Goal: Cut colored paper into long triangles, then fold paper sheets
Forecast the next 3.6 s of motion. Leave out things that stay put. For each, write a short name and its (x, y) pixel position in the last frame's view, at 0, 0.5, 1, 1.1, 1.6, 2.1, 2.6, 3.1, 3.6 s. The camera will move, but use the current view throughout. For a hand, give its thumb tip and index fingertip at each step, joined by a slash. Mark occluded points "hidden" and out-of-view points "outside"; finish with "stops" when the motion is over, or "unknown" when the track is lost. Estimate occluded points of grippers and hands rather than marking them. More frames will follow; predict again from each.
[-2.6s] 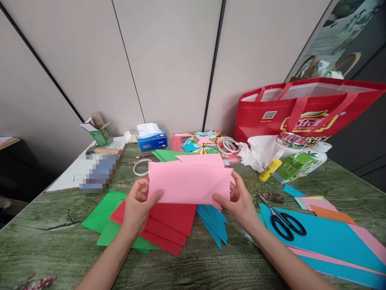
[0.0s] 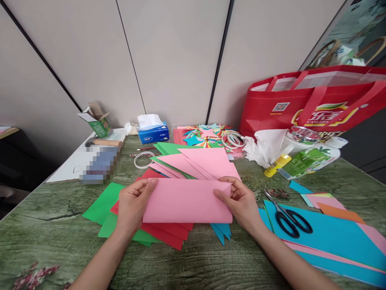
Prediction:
right hand: (216, 191)/(219, 181) (219, 189)/(219, 182) (221, 187)/(222, 182) (221, 188)/(222, 181) (225, 185)/(225, 178) (224, 185)/(224, 178) stops

